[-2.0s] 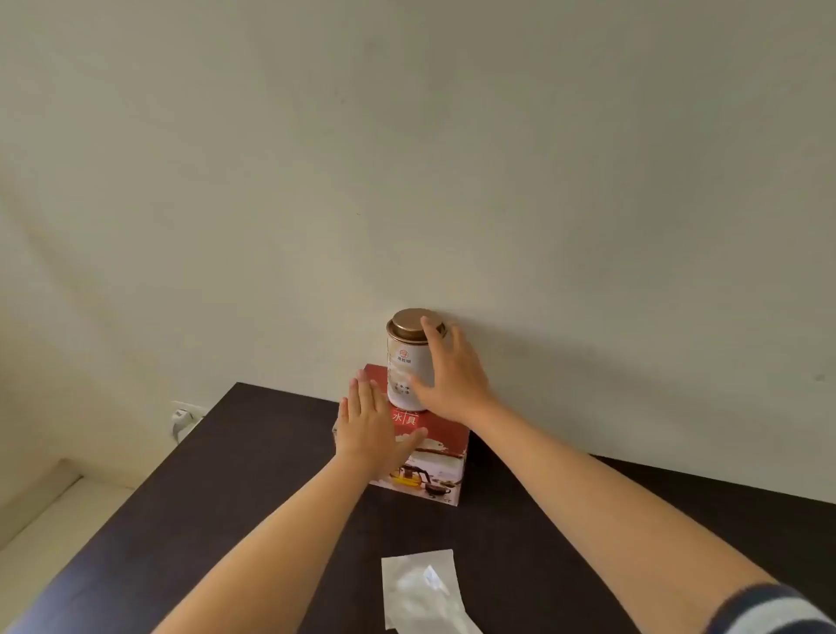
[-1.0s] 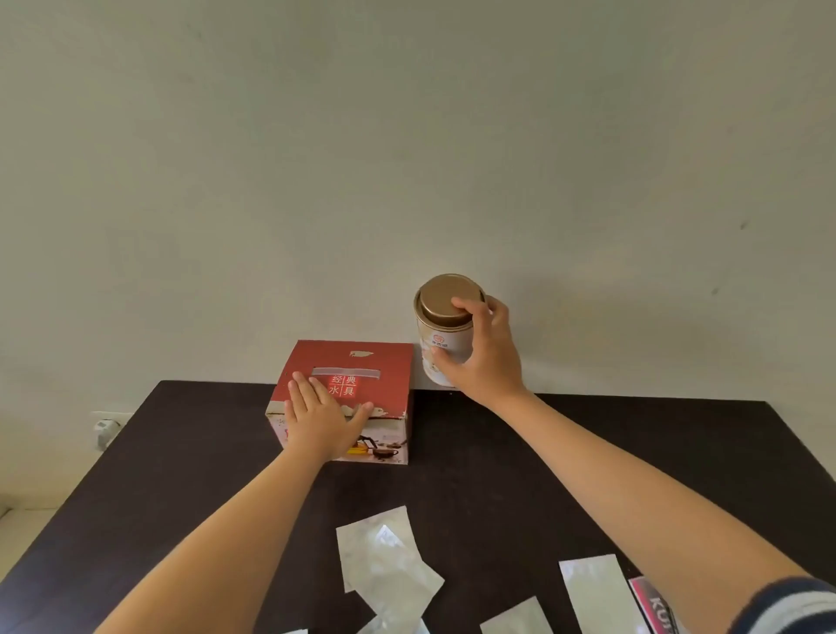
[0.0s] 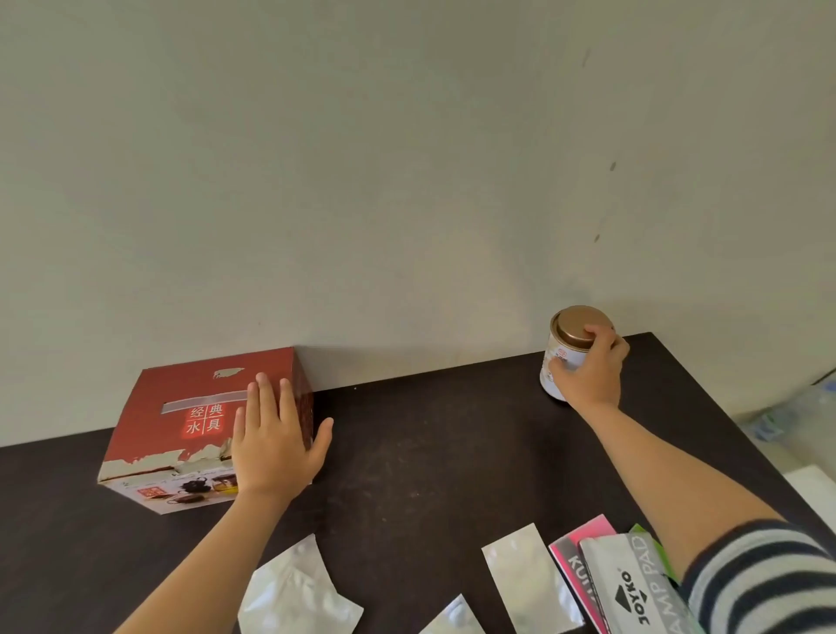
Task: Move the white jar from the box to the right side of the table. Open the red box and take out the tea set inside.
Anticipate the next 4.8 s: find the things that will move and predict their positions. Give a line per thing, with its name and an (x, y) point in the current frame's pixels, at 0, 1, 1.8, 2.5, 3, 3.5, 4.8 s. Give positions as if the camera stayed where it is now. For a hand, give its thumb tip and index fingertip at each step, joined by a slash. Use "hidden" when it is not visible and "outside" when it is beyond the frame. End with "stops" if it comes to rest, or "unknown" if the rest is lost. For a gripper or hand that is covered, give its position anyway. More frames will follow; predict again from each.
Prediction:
white jar with gold lid: (573, 353) (589, 338) stops
red cardboard box: (209, 429) (209, 429) (209, 429) (206, 439) (202, 442) (209, 441) (189, 458)
left hand: (330, 419)/(282, 388) (337, 422)/(283, 386) (182, 457)/(148, 421) (160, 494)/(133, 439) (174, 467)/(144, 440) (189, 480)/(93, 451) (124, 410)/(73, 349)
right hand: (551, 360)/(589, 327) (569, 353)/(617, 317) (264, 487)/(265, 433) (199, 498)/(219, 461) (218, 478)/(234, 447) (240, 464)/(274, 425) (205, 406)/(256, 345)

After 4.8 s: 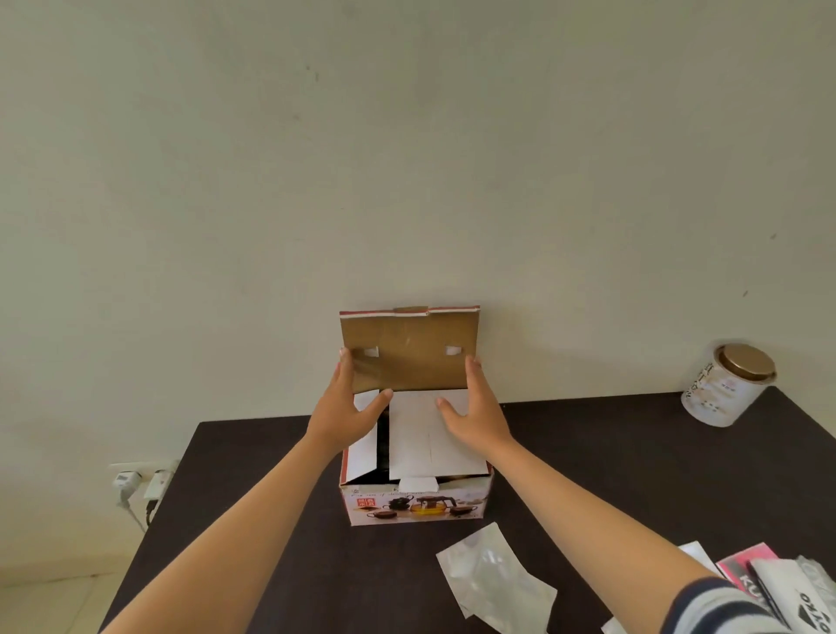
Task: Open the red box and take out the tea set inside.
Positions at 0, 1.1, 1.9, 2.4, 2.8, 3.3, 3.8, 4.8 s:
red cardboard box: (415, 438) (417, 455) (414, 464) stops
left hand: (394, 389)/(354, 341) (373, 444)/(364, 413) (374, 444)/(364, 412) (375, 445)/(365, 412) (375, 445)/(365, 412) (392, 447)/(364, 412) (381, 441)/(373, 405) (382, 452)/(334, 438)
right hand: (435, 397)/(468, 354) (393, 489)/(427, 435) (483, 421)/(476, 402) (513, 463)/(550, 437) (484, 462)/(491, 457) (451, 467)/(483, 429) (420, 497)/(475, 432) (428, 495)/(476, 428)

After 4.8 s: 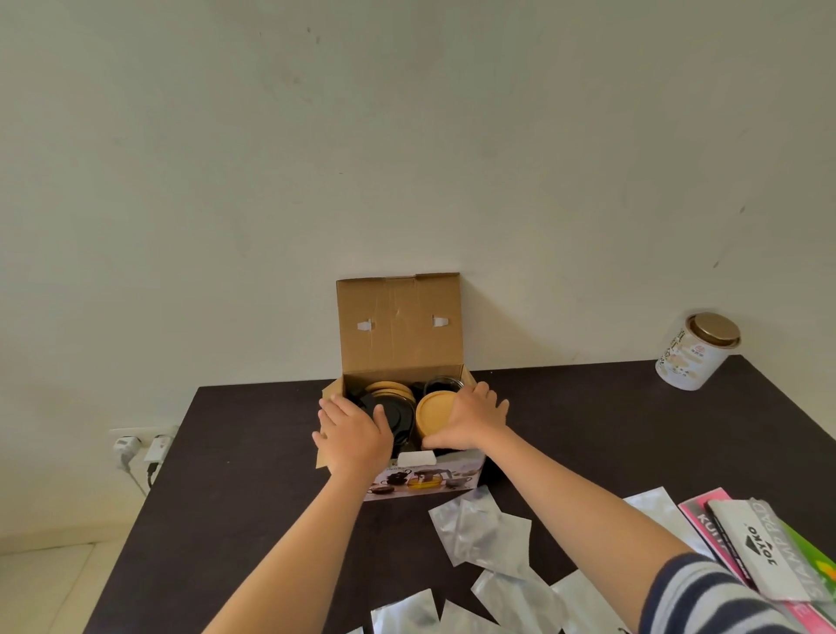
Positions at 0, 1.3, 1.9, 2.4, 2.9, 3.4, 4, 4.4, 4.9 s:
stack of round wooden coasters: (440, 414) (579, 401) (571, 375) stops
glass cup with black handle: (443, 384) (443, 384) (443, 384) (443, 384) (441, 391) (516, 353) (639, 401) (641, 379) (637, 364)
right hand: (420, 444)/(465, 387) (557, 416)/(584, 398) (546, 392)/(580, 364) (442, 381)/(452, 364) (422, 403)/(445, 375) (501, 364)/(523, 336) (632, 416)/(642, 384) (641, 395)/(641, 363) (646, 380)/(635, 345)

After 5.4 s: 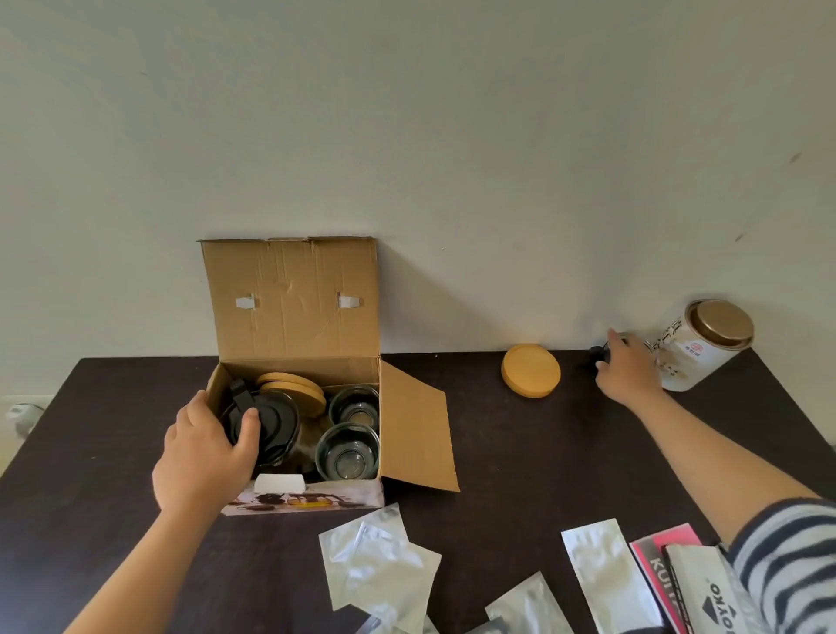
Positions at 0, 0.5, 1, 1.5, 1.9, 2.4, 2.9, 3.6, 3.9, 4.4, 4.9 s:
glass cup with black handle: (347, 454) (347, 454) (347, 454) (371, 372) (570, 431) (633, 420) (633, 394) (641, 401) stops
glass cup with black handle: (355, 407) (355, 407) (355, 407) (355, 407) (355, 407) (355, 407) (355, 407) (355, 407) (355, 407) (347, 412) (339, 386)
right hand: (599, 365)/(613, 331) (380, 407)/(380, 374) (307, 466)/(356, 439) (346, 387)/(381, 334) (545, 436)/(573, 408) (609, 417)/(644, 405) (611, 392)/(647, 377) (406, 404)/(410, 375) (329, 409)/(338, 405) (336, 428)/(342, 418) (316, 415)/(343, 358)

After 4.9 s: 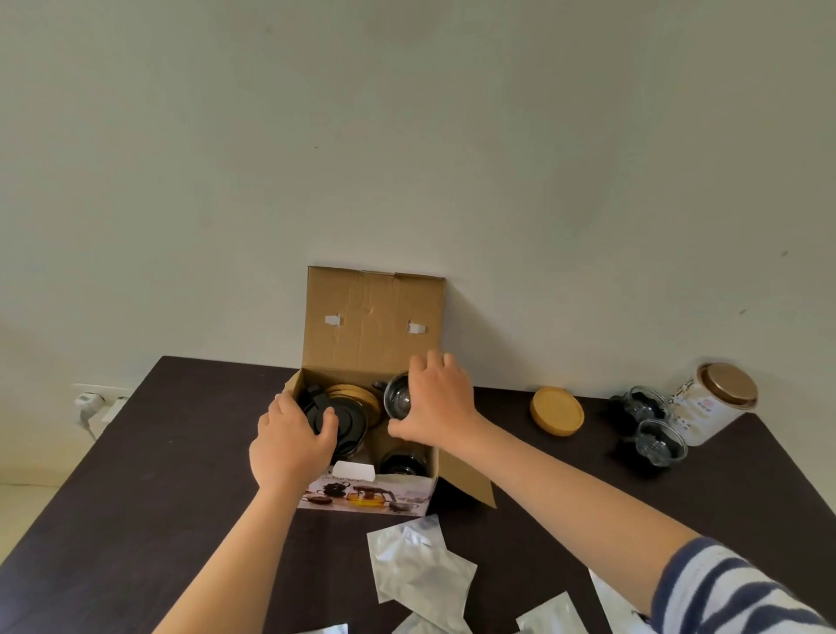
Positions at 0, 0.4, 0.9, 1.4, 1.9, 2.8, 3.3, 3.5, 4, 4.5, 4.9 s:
glass cup with black handle: (406, 396) (549, 447) (649, 502) (676, 495) (679, 490) (685, 491) stops
glass cup with black handle: (402, 465) (402, 465) (402, 465) (402, 465) (402, 465) (402, 465) (399, 465) (397, 427) (502, 410) (672, 435) (735, 456)
left hand: (328, 407)/(291, 394) (330, 409)/(294, 398) (328, 410)/(291, 399) (327, 410)/(291, 401) (326, 409)/(292, 401) (328, 408)/(292, 396) (329, 408)/(291, 394) (330, 408)/(290, 393) (391, 413)/(348, 385) (446, 437)/(362, 396) (444, 436)/(362, 397)
right hand: (387, 417)/(413, 373) (538, 473)/(556, 435) (640, 525)/(650, 480) (688, 516)/(669, 464) (693, 511)/(673, 458) (369, 433)/(376, 412) (395, 465)/(400, 460) (381, 451)/(391, 415) (489, 417)/(513, 375) (642, 433)/(686, 418) (709, 449)/(754, 450)

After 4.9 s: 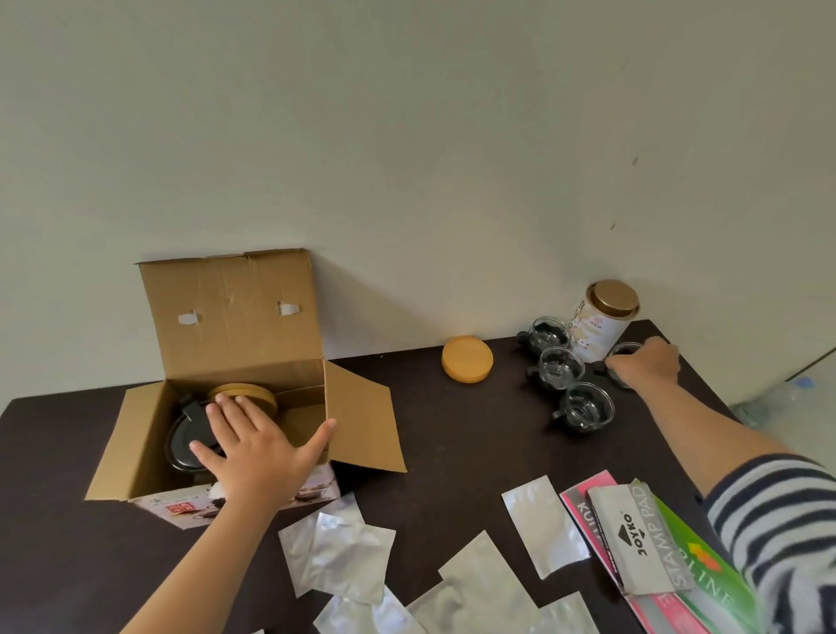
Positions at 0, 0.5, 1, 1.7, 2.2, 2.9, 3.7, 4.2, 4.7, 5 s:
stack of round wooden coasters: (244, 399) (244, 399) (244, 399) (244, 399) (239, 399) (262, 345) (489, 408) (471, 419) (479, 421) (480, 407)
left hand: (331, 418)/(239, 396) (332, 418)/(244, 398) (333, 417)/(243, 395) (249, 427)/(211, 396) (239, 426)/(204, 397) (238, 424)/(202, 394) (240, 428)/(201, 399) stops
right hand: (602, 364)/(640, 355) (603, 379)/(637, 359) (581, 368)/(593, 351) (279, 390)/(293, 396) (214, 382)/(266, 400) (248, 318)/(285, 343) (486, 424)/(461, 389) (473, 453)/(444, 395) (460, 449)/(511, 408) (457, 430)/(504, 404)

